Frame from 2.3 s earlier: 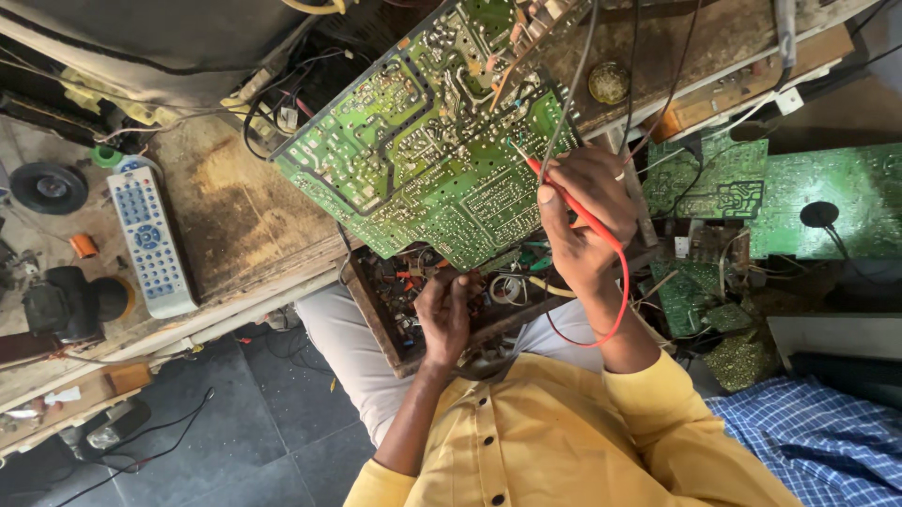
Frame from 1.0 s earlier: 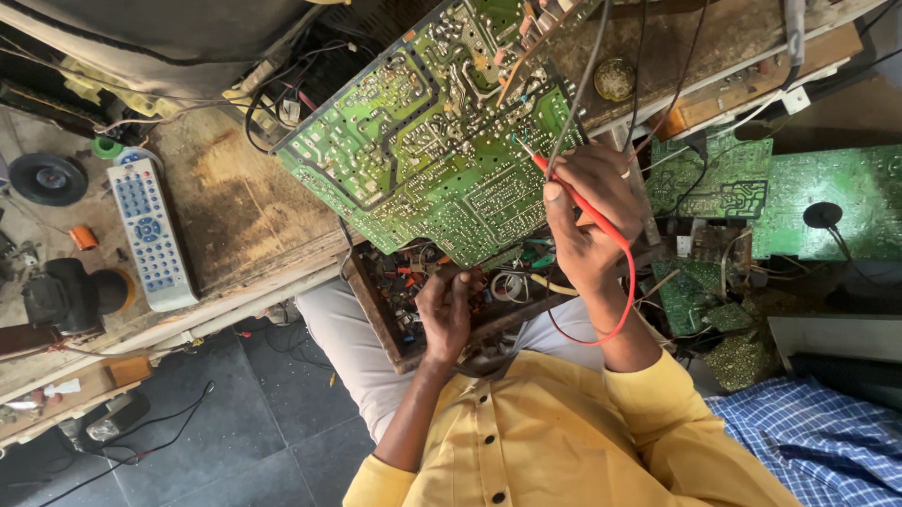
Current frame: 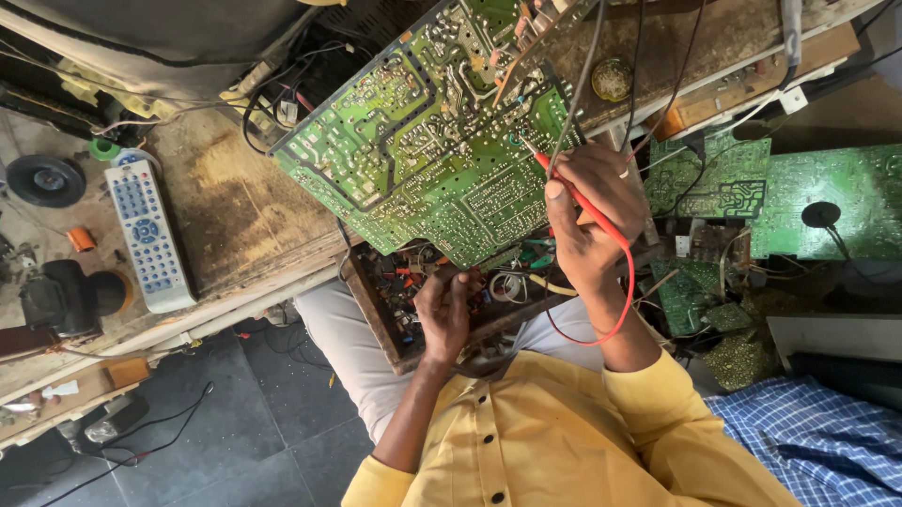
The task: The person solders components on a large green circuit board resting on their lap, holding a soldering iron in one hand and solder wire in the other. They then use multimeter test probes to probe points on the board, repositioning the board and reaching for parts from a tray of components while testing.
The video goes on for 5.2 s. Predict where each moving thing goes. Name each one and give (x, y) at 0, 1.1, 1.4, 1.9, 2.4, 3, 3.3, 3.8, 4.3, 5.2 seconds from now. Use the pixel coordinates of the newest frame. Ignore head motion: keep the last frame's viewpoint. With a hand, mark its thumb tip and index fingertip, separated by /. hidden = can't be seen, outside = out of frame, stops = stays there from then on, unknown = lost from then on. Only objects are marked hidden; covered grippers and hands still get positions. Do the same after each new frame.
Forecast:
red multimeter test probe: (579, 199) (593, 210) (592, 225) (581, 235) (601, 279) (605, 256) (605, 254) (601, 252) (602, 248) (721, 229)
left hand: (461, 274)/(470, 274) (465, 279)/(470, 282) (467, 266)/(471, 273) (420, 208)/(421, 224) (466, 325)/(474, 328) (468, 311)/(476, 310) (469, 311)/(477, 309) (468, 307)/(477, 309) (468, 306)/(477, 309) (467, 301)/(474, 294)
right hand: (550, 177)/(558, 162) (561, 190)/(569, 174) (562, 208)/(569, 190) (561, 201)/(560, 174) (565, 264)/(576, 244) (570, 234)/(581, 217) (573, 233)/(581, 217) (569, 230)/(579, 213) (568, 227)/(576, 211) (699, 211)/(714, 171)

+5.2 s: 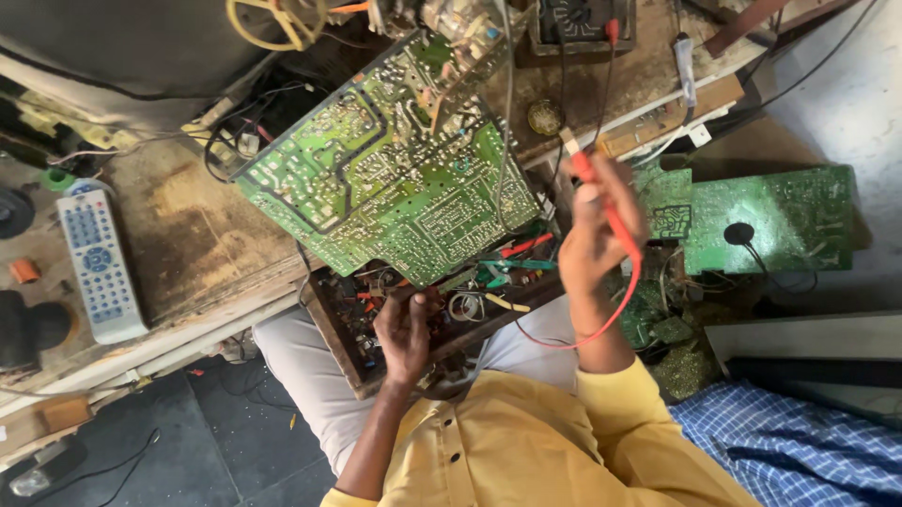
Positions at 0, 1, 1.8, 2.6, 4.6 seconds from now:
red multimeter test probe: (606, 204) (658, 176) (588, 340) (608, 8) hidden
left hand: (417, 295)/(424, 290) (429, 291)/(435, 286) (552, 366)/(548, 310) (459, 288)/(455, 273) (426, 308)/(423, 289)
right hand: (588, 189)/(597, 159) (638, 157)/(641, 143) (564, 356)/(531, 333) (619, 9)/outside unknown

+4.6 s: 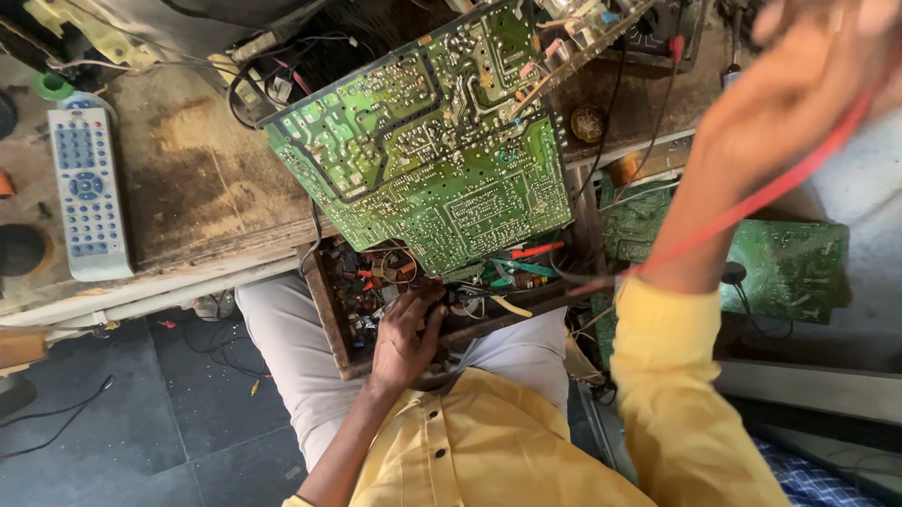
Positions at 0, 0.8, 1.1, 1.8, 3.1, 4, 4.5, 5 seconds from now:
red multimeter test probe: hidden (589, 211) (590, 210) (659, 220) (594, 143) (587, 134) hidden hidden
black multimeter test probe: hidden (559, 216) (558, 215) (458, 294) (436, 272) (430, 261) stops
left hand: (438, 309)/(439, 289) (446, 301)/(447, 284) (449, 302)/(450, 287) (484, 306)/(478, 289) (466, 277)/(451, 260) (460, 272)/(445, 255) (458, 274)/(442, 256) (455, 278)/(439, 258)

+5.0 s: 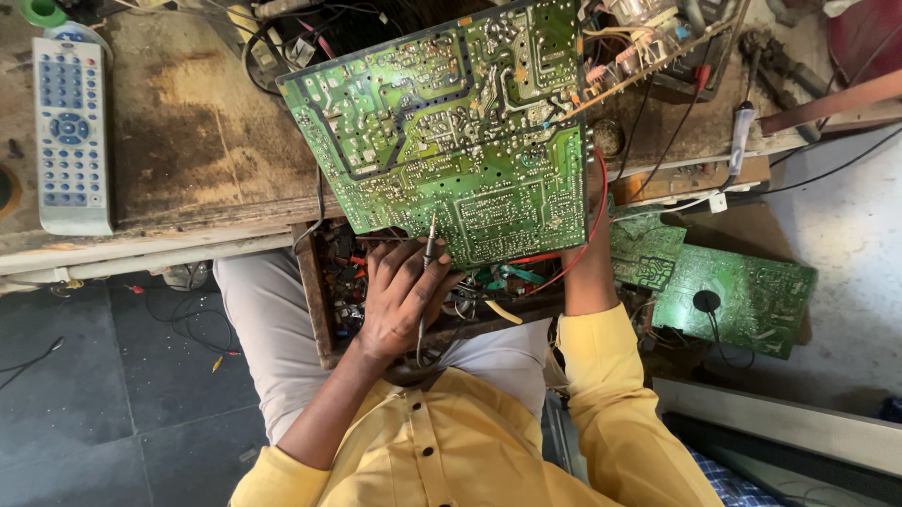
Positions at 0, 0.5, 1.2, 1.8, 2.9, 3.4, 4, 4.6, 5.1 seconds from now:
red multimeter test probe: hidden hidden (672, 158) (569, 246) (583, 230) (583, 229) (582, 226) (581, 215) (586, 212)
right hand: (585, 135)/(560, 139) (581, 136)/(559, 141) (682, 167)/(659, 116) (547, 222)/(557, 203) (559, 212)/(572, 194) (561, 207)/(569, 189) (559, 203)/(570, 184) (559, 194)/(568, 175) (562, 192)/(572, 173)

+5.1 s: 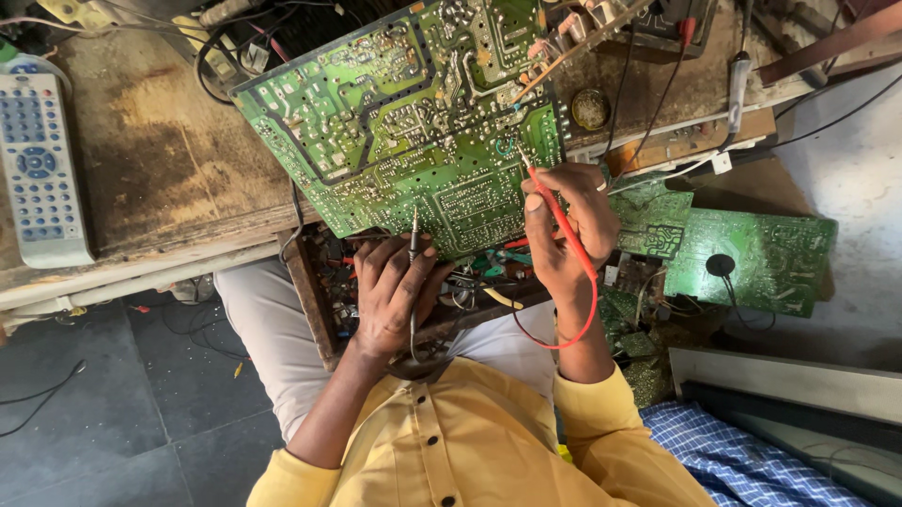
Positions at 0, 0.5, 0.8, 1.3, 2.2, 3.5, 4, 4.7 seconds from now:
red multimeter test probe: (555, 210) (554, 205) (555, 205) (556, 205) (555, 202) (662, 32) (538, 269) (505, 268)
black multimeter test probe: (413, 256) (414, 256) (412, 256) (414, 256) (414, 256) (378, 235) (413, 273) (399, 275)
left hand: (445, 267)/(431, 248) (445, 265)/(431, 246) (445, 266)/(431, 247) (445, 266)/(431, 247) (444, 266)/(431, 248) (401, 245)/(390, 196) (449, 258)/(444, 226) (435, 260)/(430, 235)
right hand: (530, 191)/(538, 171) (531, 185)/(539, 167) (534, 185)/(540, 166) (533, 185)/(540, 166) (533, 185)/(542, 163) outside (516, 233)/(520, 211) (471, 248)/(473, 225)

